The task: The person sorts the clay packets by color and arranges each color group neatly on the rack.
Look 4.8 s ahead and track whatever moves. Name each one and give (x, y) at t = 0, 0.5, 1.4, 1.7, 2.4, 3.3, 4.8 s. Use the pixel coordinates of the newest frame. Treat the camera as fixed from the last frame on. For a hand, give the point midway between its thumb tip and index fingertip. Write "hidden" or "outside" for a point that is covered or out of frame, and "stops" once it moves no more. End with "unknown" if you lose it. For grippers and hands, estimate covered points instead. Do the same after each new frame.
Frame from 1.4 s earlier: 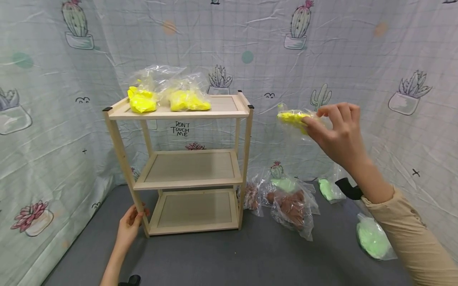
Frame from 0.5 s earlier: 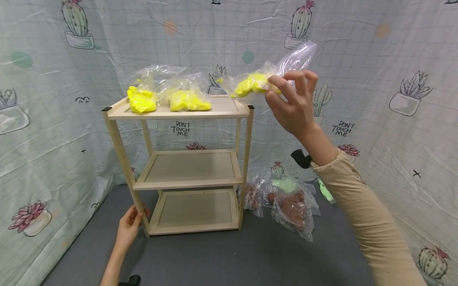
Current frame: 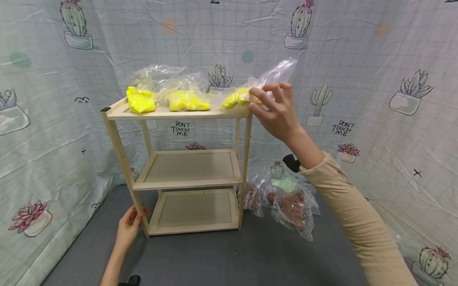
yellow clay in clear bag: (242, 97) (239, 100) (229, 96) stops
right hand: (251, 102) (251, 110) (225, 103) (228, 112) (221, 115) (247, 145) (299, 199)

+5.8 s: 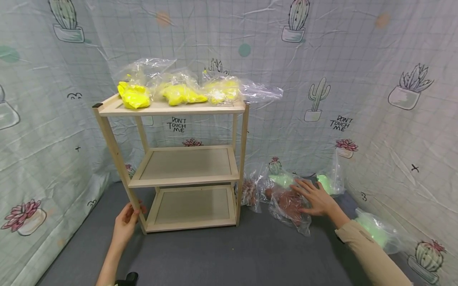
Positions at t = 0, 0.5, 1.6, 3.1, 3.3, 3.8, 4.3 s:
lumpy brown clay in clear bag: (289, 203) (288, 205) (288, 208) (294, 207) (294, 207) (286, 205) (276, 204)
right hand: (294, 200) (292, 202) (297, 210) (306, 208) (306, 207) (300, 208) (292, 206)

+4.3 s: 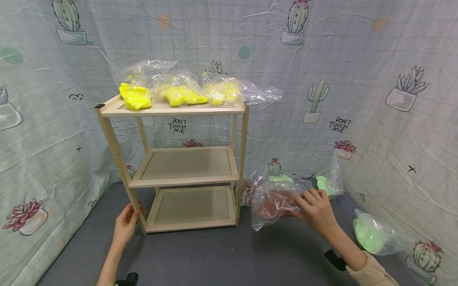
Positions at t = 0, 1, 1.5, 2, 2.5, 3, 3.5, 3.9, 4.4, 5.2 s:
lumpy brown clay in clear bag: (276, 203) (243, 195) (218, 180) (204, 171) (199, 169) (199, 171) (198, 169) (196, 168) (189, 165) (174, 164)
right hand: (291, 206) (261, 202) (232, 187) (212, 176) (206, 173) (212, 181) (213, 183) (208, 183) (197, 187) (170, 186)

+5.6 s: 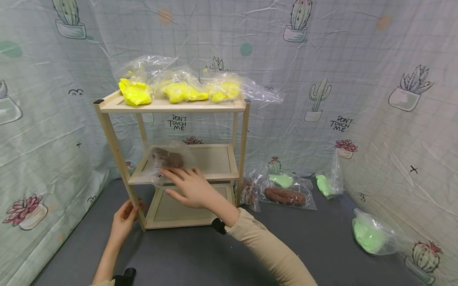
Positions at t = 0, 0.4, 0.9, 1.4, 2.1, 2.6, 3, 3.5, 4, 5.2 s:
right hand: (160, 182) (158, 177) (158, 177) (168, 181) (192, 191) (230, 199) (265, 199) (292, 202) (299, 200) (294, 206)

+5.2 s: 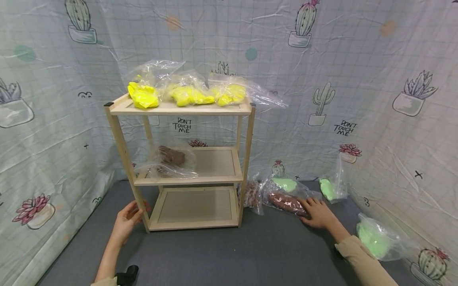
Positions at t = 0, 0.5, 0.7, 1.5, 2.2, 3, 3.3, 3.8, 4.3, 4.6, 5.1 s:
long brown clay in clear bag: (288, 203) (288, 207) (287, 207) (288, 212) (286, 212) (293, 210) (291, 207) (306, 206) (309, 202) (292, 200) (243, 192)
right hand: (298, 209) (300, 214) (301, 215) (294, 221) (294, 219) (296, 219) (298, 218) (310, 222) (313, 225) (295, 222) (246, 212)

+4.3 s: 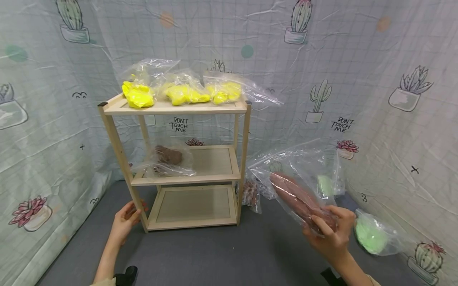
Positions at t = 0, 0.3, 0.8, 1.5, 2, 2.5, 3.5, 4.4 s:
long brown clay in clear bag: (301, 201) (282, 198) (236, 191) (205, 165) (200, 157) (198, 158) stops
right hand: (310, 222) (292, 220) (242, 210) (199, 175) (190, 164) (187, 165) (193, 176) (199, 181)

